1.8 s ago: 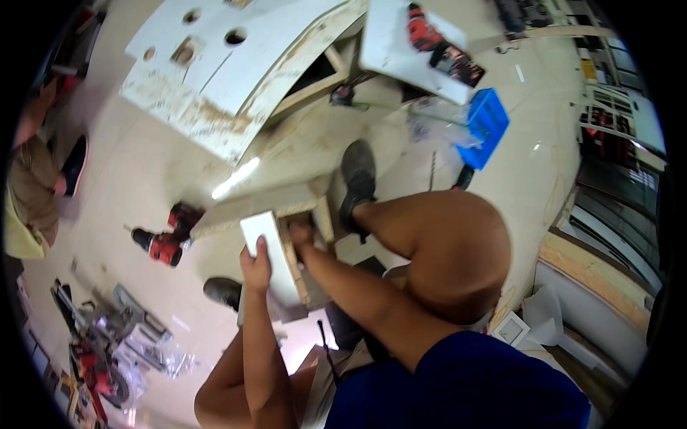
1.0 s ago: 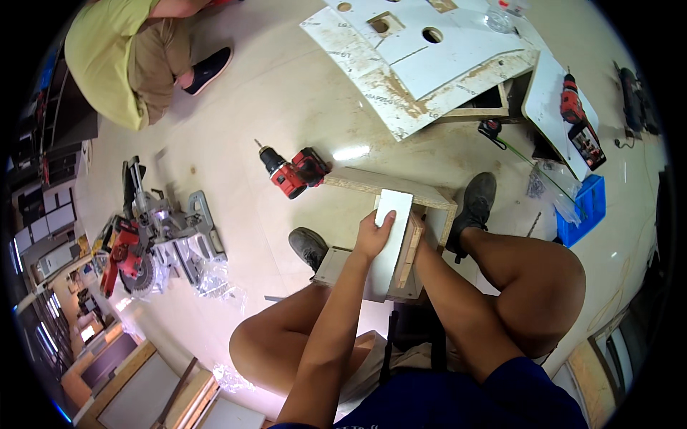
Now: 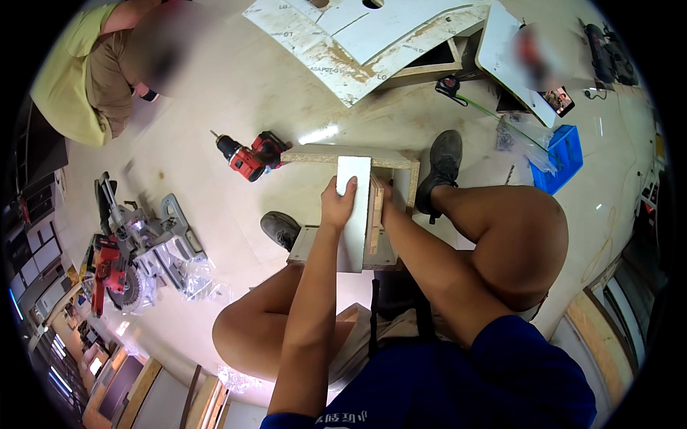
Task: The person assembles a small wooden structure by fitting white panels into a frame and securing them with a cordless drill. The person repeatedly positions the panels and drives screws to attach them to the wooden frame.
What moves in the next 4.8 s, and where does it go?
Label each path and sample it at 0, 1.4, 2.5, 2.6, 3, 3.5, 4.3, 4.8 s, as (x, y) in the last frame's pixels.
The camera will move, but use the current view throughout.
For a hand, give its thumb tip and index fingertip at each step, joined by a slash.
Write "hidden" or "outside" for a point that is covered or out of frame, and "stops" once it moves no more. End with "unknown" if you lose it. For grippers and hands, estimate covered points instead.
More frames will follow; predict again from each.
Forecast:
brown wooden board: (375, 219) (376, 216) (364, 216) (364, 215) (366, 215) (367, 214) (388, 213) (387, 212)
right hand: (372, 177)/(363, 182) (378, 180)/(375, 189) (375, 182)/(368, 187) (374, 182)/(368, 188) (375, 182)/(370, 189) (376, 181)/(370, 187) (384, 175)/(372, 176) (384, 174)/(374, 173)

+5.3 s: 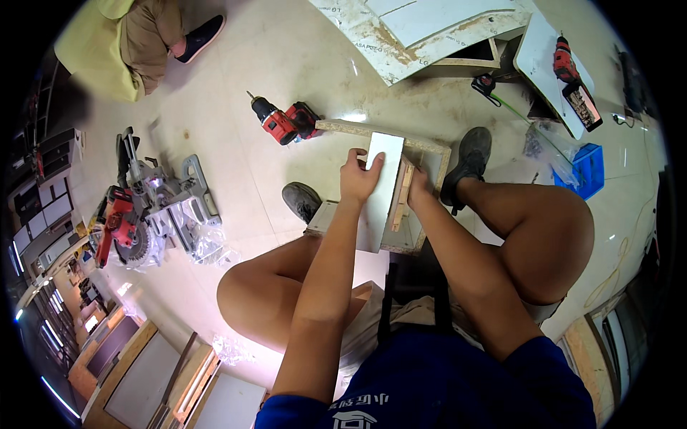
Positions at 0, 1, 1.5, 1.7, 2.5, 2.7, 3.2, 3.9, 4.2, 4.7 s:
red and black cordless drill: (283, 122) (283, 122) (283, 122) (283, 122) (292, 131) (274, 142) hidden hidden hidden hidden
left hand: (379, 157)/(362, 157) (263, 290)/(267, 276) (301, 319)/(297, 297) (315, 311)/(316, 296) (307, 133)/(289, 128) (283, 126)/(275, 124) (189, 154)/(186, 139) (296, 95)/(293, 88) (300, 90)/(296, 86) (325, 128)/(316, 122)
right hand: (405, 163)/(404, 164) (533, 231)/(529, 222) (535, 236)/(536, 215) (509, 245)/(507, 233) (571, 303)/(602, 269) (560, 303)/(599, 274) (518, 189)/(521, 183) (502, 93)/(507, 90) (500, 92)/(503, 90) (491, 145)/(493, 144)

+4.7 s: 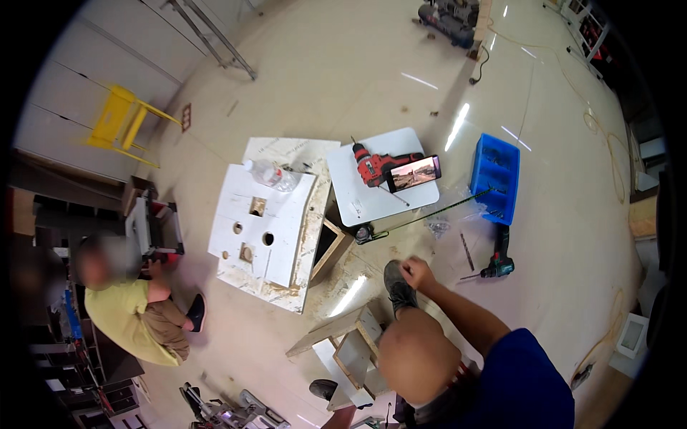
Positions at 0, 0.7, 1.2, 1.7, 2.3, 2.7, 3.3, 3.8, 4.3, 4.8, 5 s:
red and black cordless drill: hidden hidden outside outside outside outside outside outside outside (273, 370) (278, 364)
left hand: (269, 370)/(269, 366) outside outside outside outside outside outside outside (304, 422)/(299, 415) (305, 395)/(300, 386) (308, 392)/(302, 384)
right hand: (404, 268)/(405, 266) outside outside outside outside outside outside outside (310, 370)/(306, 373) (322, 349)/(314, 352) (325, 347)/(316, 350)

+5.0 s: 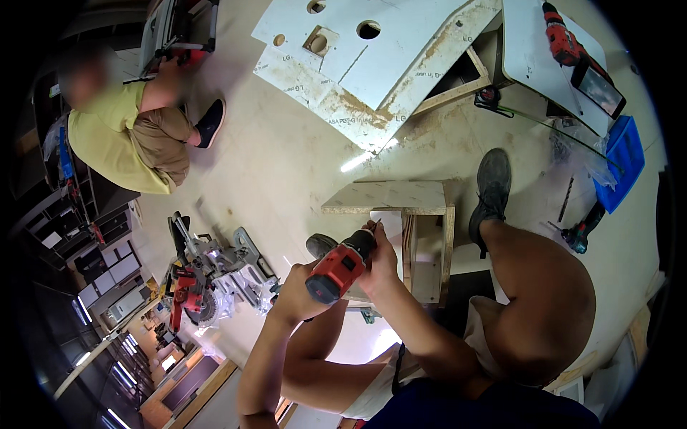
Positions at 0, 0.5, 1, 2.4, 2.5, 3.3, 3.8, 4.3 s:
red and black cordless drill: (338, 268) (344, 264) (348, 262) (352, 243) (352, 236) (361, 234) (353, 258) (352, 267)
left hand: (340, 291)/(335, 274) (342, 286)/(337, 272) (347, 281)/(341, 266) (350, 263)/(347, 253) (346, 259)/(343, 249) (353, 262)/(347, 255) (352, 278)/(351, 266) (356, 285)/(351, 273)
right hand: (381, 224)/(369, 225) (384, 224)/(371, 223) (385, 222)/(373, 222) (378, 262)/(366, 254) (376, 291)/(368, 279) (562, 203)/(553, 188) (419, 212)/(402, 198) (389, 225)/(386, 220)

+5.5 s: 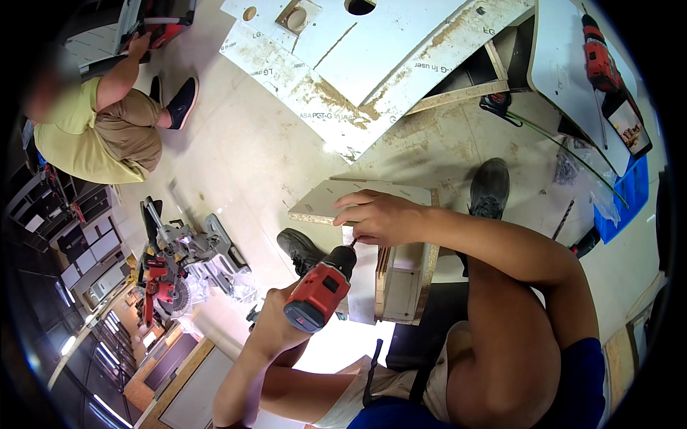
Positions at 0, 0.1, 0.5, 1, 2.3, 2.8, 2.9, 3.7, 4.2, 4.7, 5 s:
red and black cordless drill: (320, 292) (320, 294) (322, 294) (319, 271) (318, 278) (319, 289) (317, 288) (324, 286) (330, 286) (326, 291) (325, 289)
left hand: (325, 312)/(319, 299) (324, 312)/(317, 299) (324, 310)/(319, 295) (314, 277)/(309, 265) (317, 282)/(317, 268) (322, 308)/(317, 296) (322, 308)/(318, 295) (327, 304)/(324, 292) (339, 301)/(340, 288) (336, 307)/(335, 296) (338, 305)/(334, 295)
right hand: (362, 242)/(362, 239) (364, 241)/(360, 238) (408, 198)/(392, 186) (572, 397)/(576, 364) (503, 238)/(494, 210) (426, 247)/(410, 211) (425, 246)/(408, 210) (425, 245)/(407, 210) (411, 240)/(393, 209) (386, 238)/(362, 220) (385, 241)/(336, 214)

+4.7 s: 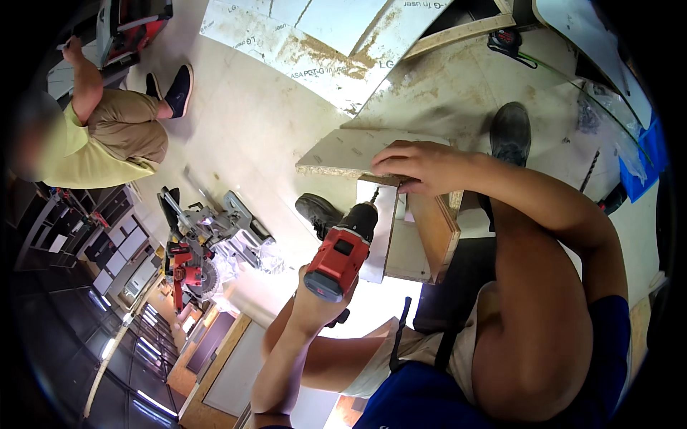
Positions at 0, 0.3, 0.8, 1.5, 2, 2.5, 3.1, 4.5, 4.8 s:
red and black cordless drill: (340, 255) (339, 254) (340, 257) (276, 332) (275, 193) (307, 159) (284, 189) stops
narrow white panel: (379, 233) (379, 233) (384, 197) (372, 235) (372, 235) (372, 235) (375, 235) (379, 229) (375, 229)
brown wooden board: (434, 232) (434, 232) (434, 232) (434, 232) (434, 232) (434, 232) (437, 218) (422, 209) (422, 210)
left hand: (355, 271)/(353, 259) (357, 269)/(352, 258) (357, 277)/(354, 257) (325, 308)/(314, 290) (286, 187)/(282, 179) (311, 162)/(303, 153) (384, 207)/(350, 187) (400, 211)/(361, 187) (402, 213)/(359, 190)
right hand: (403, 193)/(375, 175) (403, 196)/(346, 172) (409, 188)/(350, 171) (499, 410)/(511, 368) (456, 319)/(469, 293) (414, 328)/(426, 297) (453, 239)/(486, 205) (426, 236)/(438, 225) (423, 236)/(437, 222)

